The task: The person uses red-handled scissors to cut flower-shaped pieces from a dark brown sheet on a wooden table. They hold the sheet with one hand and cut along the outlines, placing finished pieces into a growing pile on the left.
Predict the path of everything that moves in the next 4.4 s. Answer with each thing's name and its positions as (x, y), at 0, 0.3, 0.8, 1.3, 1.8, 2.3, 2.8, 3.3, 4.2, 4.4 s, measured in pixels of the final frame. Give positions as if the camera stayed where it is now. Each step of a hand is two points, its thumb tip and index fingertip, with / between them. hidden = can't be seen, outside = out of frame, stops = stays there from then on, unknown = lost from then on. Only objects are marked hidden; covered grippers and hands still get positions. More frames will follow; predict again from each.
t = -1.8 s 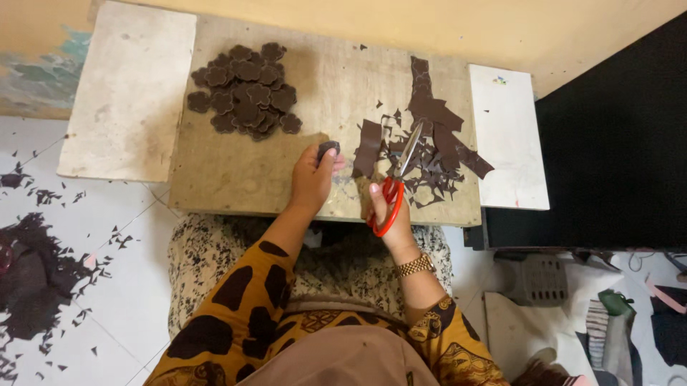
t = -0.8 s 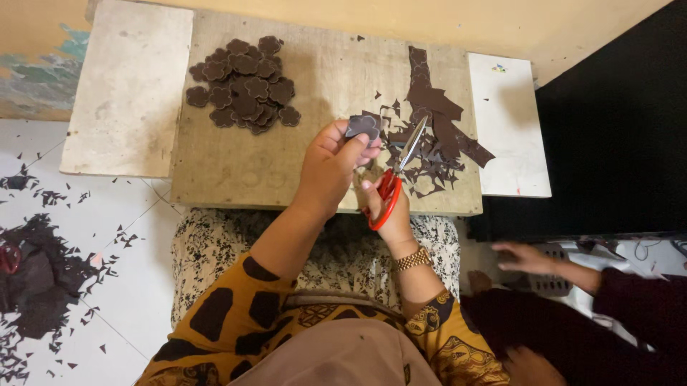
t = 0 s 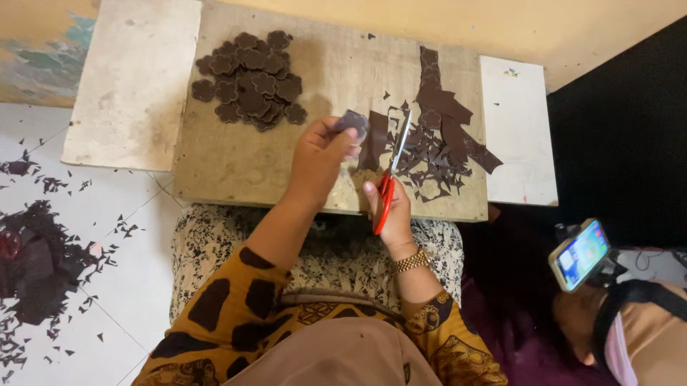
red-handled scissors: (391, 173) (394, 173) (395, 173) (401, 176) (405, 176) (406, 176) (408, 176) (399, 185) (406, 198) (406, 199)
small brown flower-outlined piece: (353, 124) (330, 138) (328, 139) (331, 140) (331, 140) (332, 139) (333, 141) (370, 133) (396, 140) (398, 139)
left hand: (352, 133)/(350, 126) (332, 138)/(331, 131) (330, 140)/(329, 136) (332, 141)/(330, 138) (332, 141)/(331, 137) (333, 140)/(331, 136) (335, 141)/(333, 135) (363, 131)/(368, 131) (397, 154)/(395, 148) (400, 153)/(397, 148)
right hand: (367, 185)/(372, 191) (370, 184)/(375, 189) (371, 184)/(376, 190) (376, 184)/(381, 190) (379, 183)/(383, 190) (380, 183)/(384, 190) (385, 183)/(384, 190) (391, 208)/(371, 206) (392, 239)/(379, 212) (396, 240)/(380, 213)

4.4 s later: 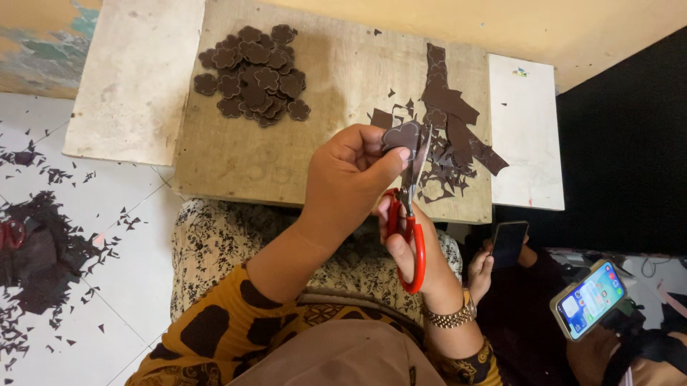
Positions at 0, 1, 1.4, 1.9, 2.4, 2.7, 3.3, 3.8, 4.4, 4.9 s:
right hand: (395, 243)/(381, 214) (410, 236)/(385, 219) (412, 236)/(388, 225) (402, 232)/(389, 232) (399, 238)/(386, 222) (402, 237)/(387, 221) (402, 235)/(385, 224) (400, 233)/(382, 223) (405, 234)/(384, 228) (407, 239)/(381, 223)

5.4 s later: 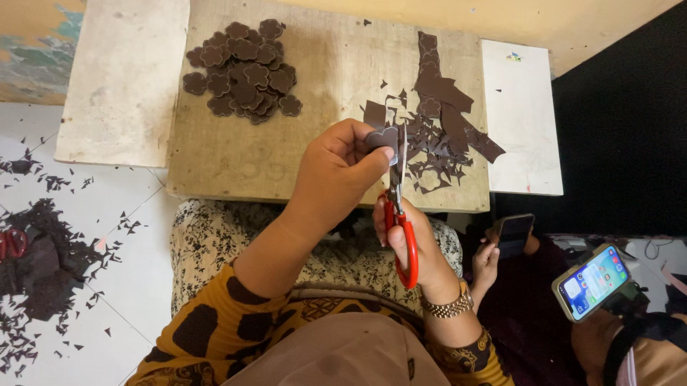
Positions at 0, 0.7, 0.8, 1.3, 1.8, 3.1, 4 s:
red-handled scissors: (396, 198) (400, 196) (402, 197) (410, 202) (410, 206) (411, 203) (394, 187)
small brown flower-outlined piece: (383, 143) (387, 139) (389, 140) (398, 149) (399, 161) (403, 162) (378, 141)
left hand: (388, 154)/(383, 148) (392, 148)/(388, 141) (395, 150)/(392, 142) (403, 159)/(399, 150) (400, 166)/(396, 158) (399, 163)/(399, 151) (381, 141)/(379, 139)
right hand: (399, 230)/(373, 214) (404, 228)/(379, 211) (406, 231)/(381, 214) (419, 237)/(384, 216) (417, 244)/(381, 210) (412, 231)/(389, 228) (393, 210)/(384, 223)

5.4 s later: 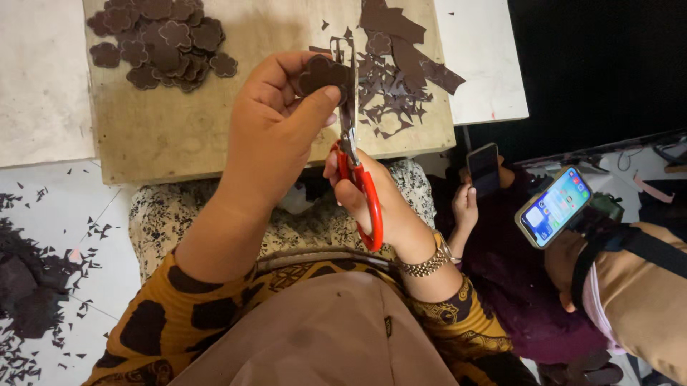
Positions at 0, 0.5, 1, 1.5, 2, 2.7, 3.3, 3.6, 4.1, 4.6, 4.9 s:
red-handled scissors: (350, 147) (344, 143) (340, 141) (331, 141) (336, 143) (342, 144) (343, 143) (346, 147) stops
small brown flower-outlined piece: (325, 79) (318, 77) (315, 73) (306, 78) (308, 81) (315, 79) (316, 80) (320, 81) (315, 86) (309, 89) (308, 89)
left hand: (330, 93)/(324, 66) (327, 89)/(321, 66) (321, 88)/(317, 65) (312, 92)/(305, 79) (313, 96)/(305, 82) (320, 95)/(310, 84) (324, 93)/(316, 82) (325, 96)/(316, 82) (322, 102)/(314, 87) (317, 103)/(308, 84) (315, 101)/(303, 78)
right hand: (334, 187)/(331, 176) (323, 176)/(326, 174) (333, 174)/(319, 168) (336, 181)/(312, 176) (333, 181)/(317, 169) (344, 177)/(329, 175) (346, 176)/(331, 179) (349, 178)/(330, 178) (345, 183)/(331, 183) (347, 180)/(340, 188) (343, 179)/(347, 187)

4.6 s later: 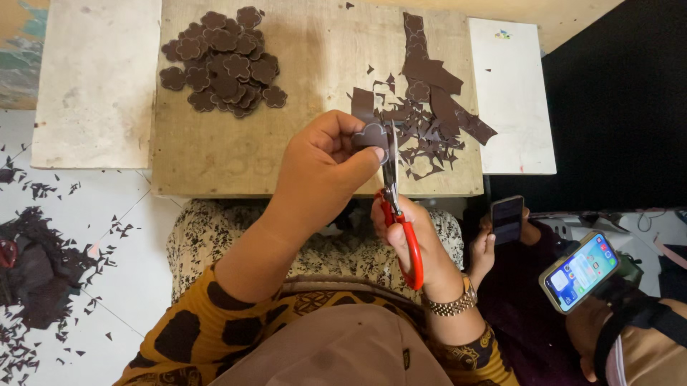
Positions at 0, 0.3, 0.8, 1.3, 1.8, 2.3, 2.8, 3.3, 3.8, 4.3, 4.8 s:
small brown flower-outlined piece: (370, 140) (369, 140) (367, 140) (369, 141) (372, 138) (372, 139) (377, 146) (382, 152) (390, 156) (384, 150) (380, 148)
left hand: (375, 154)/(370, 136) (375, 152)/(366, 130) (370, 154)/(357, 125) (374, 156)/(359, 125) (377, 153)/(363, 123) (379, 148)/(372, 134) (383, 156)/(380, 144) (383, 160)/(385, 152) (390, 160)/(390, 156) (384, 151)/(386, 145) (381, 144)/(380, 142)
right hand: (399, 230)/(382, 230) (394, 227)/(388, 229) (388, 226)/(388, 232) (395, 227)/(386, 233) (395, 229)/(381, 229) (398, 224)/(380, 228) (402, 225)/(383, 228) (405, 227)/(377, 225) (407, 218)/(383, 223) (400, 216)/(383, 219) (400, 217)/(383, 218)

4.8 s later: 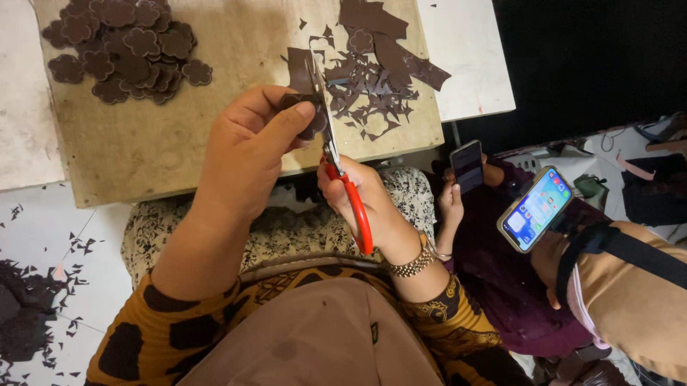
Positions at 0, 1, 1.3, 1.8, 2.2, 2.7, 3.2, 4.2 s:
left hand: (302, 109)/(303, 107) (303, 112)/(306, 110) (303, 110)/(308, 114) (312, 109)/(312, 107) (308, 116)/(308, 113) (305, 116)/(305, 113) (297, 118)/(299, 121) (299, 114)/(304, 114)
right hand: (337, 190)/(328, 192) (336, 189)/(328, 196) (331, 185)/(323, 194) (337, 181)/(324, 191) (337, 184)/(317, 195) stops

